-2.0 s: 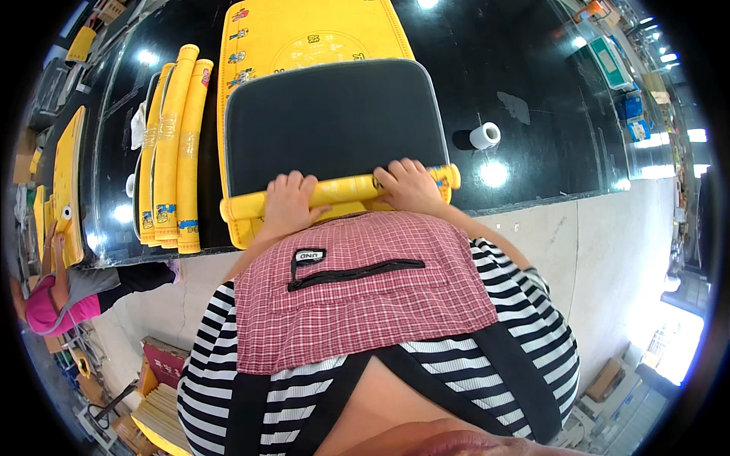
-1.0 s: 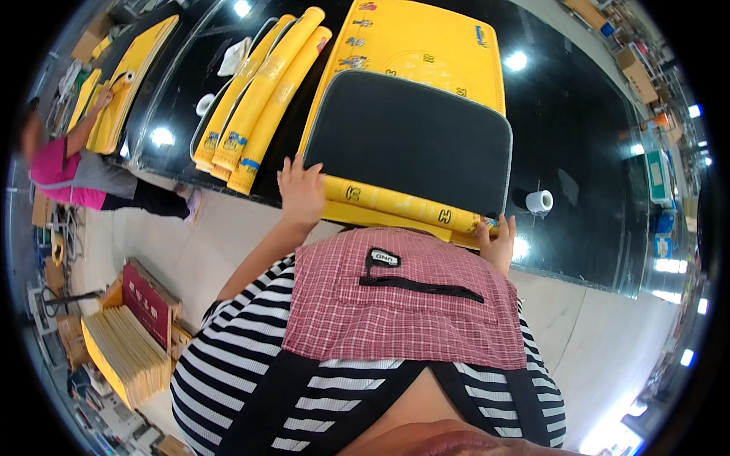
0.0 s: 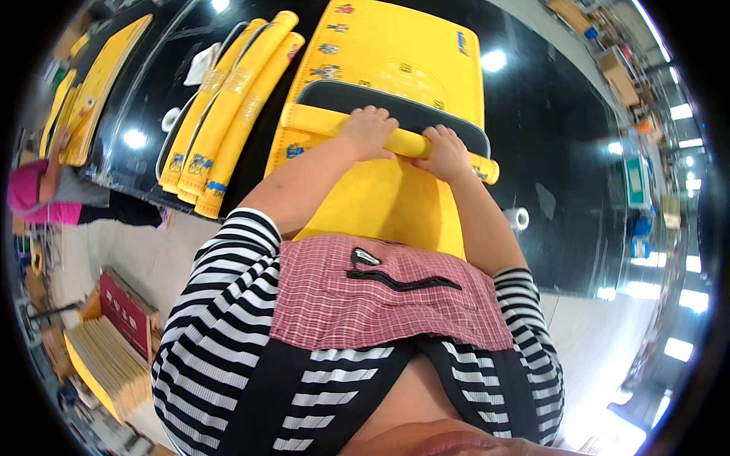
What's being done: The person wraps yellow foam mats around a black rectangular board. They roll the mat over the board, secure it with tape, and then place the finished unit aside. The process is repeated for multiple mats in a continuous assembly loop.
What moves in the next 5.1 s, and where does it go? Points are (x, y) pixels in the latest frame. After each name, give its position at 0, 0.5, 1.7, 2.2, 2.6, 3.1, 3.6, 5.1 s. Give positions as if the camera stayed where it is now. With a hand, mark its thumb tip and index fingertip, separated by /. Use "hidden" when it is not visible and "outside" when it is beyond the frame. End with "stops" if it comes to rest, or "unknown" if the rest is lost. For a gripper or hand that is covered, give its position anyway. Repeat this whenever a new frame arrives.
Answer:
yellow foam mat with black backing: (394, 137) (379, 217) (392, 196) (387, 193) (381, 194) (385, 195) (381, 193) (381, 190)
roll of clear tape: (517, 219) (517, 219) (503, 217) (423, 202) (399, 200) (394, 219) (388, 214) (398, 181)
left hand: (391, 155)/(391, 127) (368, 239)/(369, 206) (378, 213)/(387, 180) (379, 215)/(390, 182) (388, 217)/(401, 176) (401, 174)/(399, 171) (366, 168)/(364, 156) (376, 154)/(377, 146)
right hand: (415, 161)/(424, 137) (396, 242)/(406, 214) (511, 215)/(515, 212) (411, 196)/(414, 184) (400, 196)/(398, 189) (395, 198)/(418, 157) (398, 205)/(407, 160) (400, 177)/(412, 138)

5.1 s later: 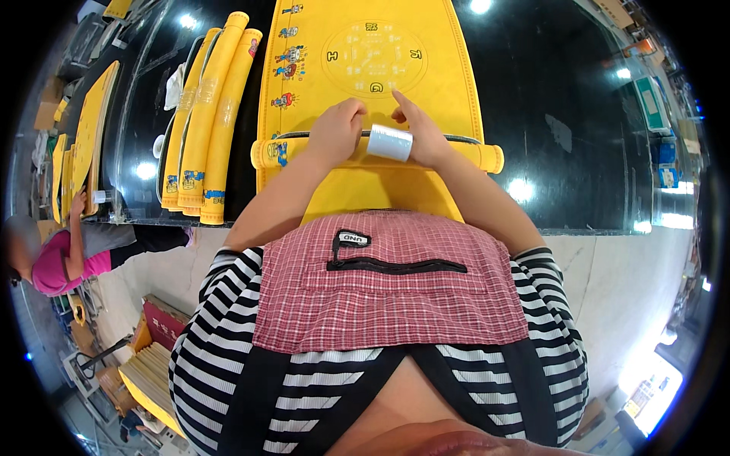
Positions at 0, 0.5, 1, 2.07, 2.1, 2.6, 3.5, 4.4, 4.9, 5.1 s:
yellow foam mat with black backing: (376, 155) (379, 112) (380, 81) (380, 85) (380, 84) (379, 62) (207, 58) (184, 102) stops
yellow foam mat with black backing: (374, 64) (374, 64) (374, 64) (374, 64) (374, 64) (374, 64) (374, 64) (371, 72) (374, 72) (371, 82)
roll of clear tape: (390, 142) (389, 139) (389, 54) (394, 65) (393, 57) (386, 71) (533, 179) stops
left hand: (361, 121)/(360, 113) (363, 130)/(364, 100) (370, 98)/(369, 68) (371, 106)/(371, 79) (372, 105)/(372, 76) (367, 77)/(365, 53) (215, 83)/(192, 65) (273, 188)/(261, 177) (278, 184)/(266, 180) (293, 143)/(296, 130)
right hand: (393, 137)/(395, 95) (390, 143)/(382, 121) (394, 62)/(390, 55) (391, 70)/(385, 56) (391, 61)/(385, 50) (387, 73)/(378, 59) (540, 177)/(533, 179) (473, 191)/(483, 180) (473, 181)/(487, 171) (421, 194)/(441, 149)

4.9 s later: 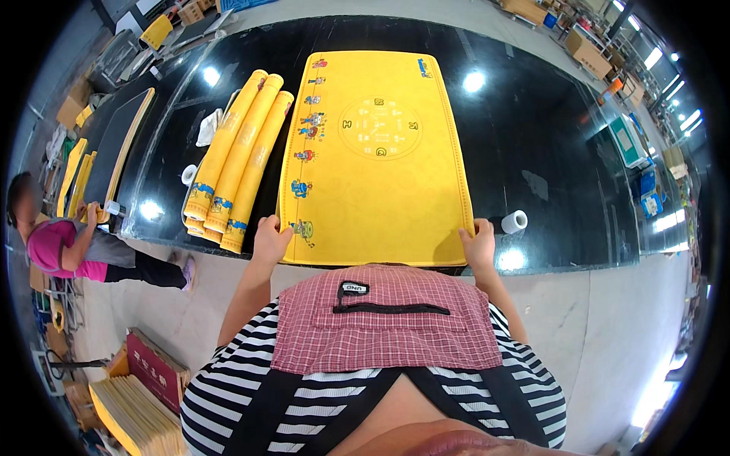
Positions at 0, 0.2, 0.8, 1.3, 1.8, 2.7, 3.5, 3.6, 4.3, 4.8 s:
yellow foam mat with black backing: (378, 141) (376, 148) (375, 146) (366, 128) (398, 74) (378, 153) (377, 148) (377, 148) (373, 140) (373, 162)
left hand: (290, 230)/(279, 226) (313, 188)/(315, 179) (392, 237)/(390, 234) (379, 175)/(378, 157) (283, 138)/(293, 131) (297, 226)/(302, 224) (304, 249)/(303, 248) (305, 234)/(300, 232) (359, 216)/(359, 198) (351, 244)/(354, 228)
right hand: (461, 233)/(473, 224) (416, 240)/(432, 201) (305, 178)/(310, 162) (314, 14)/(307, 22) (497, 136)/(501, 125) (458, 229)/(458, 219) (458, 252)/(465, 246) (466, 240)/(481, 229) (404, 211)/(405, 192) (404, 245)/(396, 232)

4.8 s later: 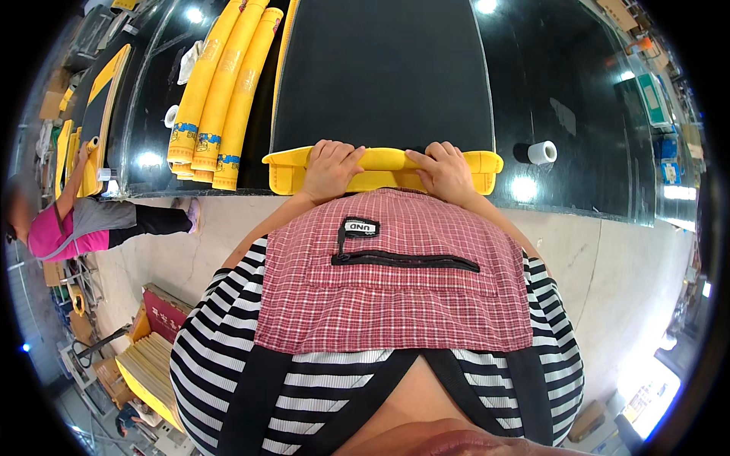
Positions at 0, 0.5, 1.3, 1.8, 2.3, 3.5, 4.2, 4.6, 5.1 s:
yellow foam mat with black backing: (383, 74) (384, 84) (381, 83) (383, 78) (383, 77) (386, 75) (382, 68) (381, 39) (378, 44)
left hand: (360, 167)/(363, 150) (363, 173)/(365, 167) (341, 169)/(346, 165) (342, 155)/(339, 153) (321, 158)/(334, 154) (313, 159)/(306, 154) (326, 162)/(325, 136) (352, 88)/(340, 57) (352, 92)/(345, 78)
right hand: (420, 168)/(411, 154) (415, 176)/(410, 168) (436, 181)/(423, 164) (440, 159)/(442, 155) (464, 173)/(450, 160) (466, 167)/(466, 162) (456, 174)/(457, 145) (451, 88)/(460, 65) (438, 133)/(455, 96)

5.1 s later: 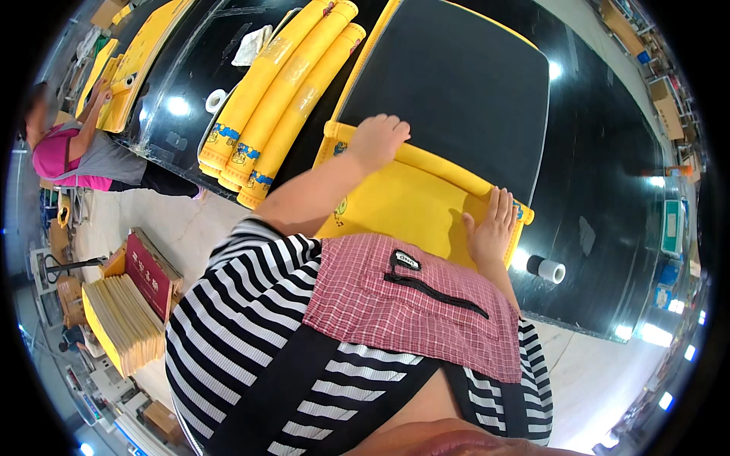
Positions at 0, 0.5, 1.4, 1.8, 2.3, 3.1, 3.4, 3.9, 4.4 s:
yellow foam mat with black backing: (448, 108) (456, 83) (449, 110) (428, 164) (435, 174) (440, 154) (454, 119) (462, 113) (428, 210)
left hand: (405, 145)/(404, 129) (442, 119)/(439, 85) (420, 152)/(416, 127) (398, 210)/(398, 187) (329, 187)/(320, 170) (431, 221)/(449, 187) (472, 131)/(466, 101) (442, 126)/(447, 99) (375, 195)/(364, 169)
right hand: (467, 215)/(497, 188) (506, 129)/(517, 116) (475, 173)/(489, 157) (477, 239)/(484, 216) (503, 258)/(514, 248) (484, 174)/(488, 159) (477, 167)/(485, 144) (475, 142)/(485, 118) (497, 256)/(514, 239)

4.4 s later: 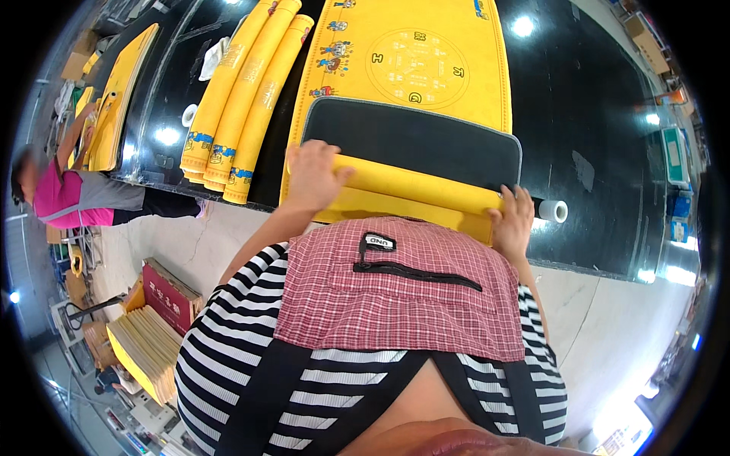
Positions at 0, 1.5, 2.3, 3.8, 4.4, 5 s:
yellow foam mat with black backing: (408, 174) (416, 144) (419, 140) (412, 141) (418, 101) (419, 88)
roll of clear tape: (553, 211) hidden (468, 140) (416, 169) (421, 115) (434, 72)
left hand: (352, 170)/(336, 148) (413, 169)/(428, 129) (413, 164)/(423, 124) (389, 164)/(397, 130) (394, 118)/(405, 86) (396, 95)/(409, 71)
right hand: (493, 209)/(506, 186) (551, 146)/(561, 137) (461, 140)/(457, 129) (426, 153)/(425, 106) (424, 110)/(424, 84) (430, 72)/(423, 62)

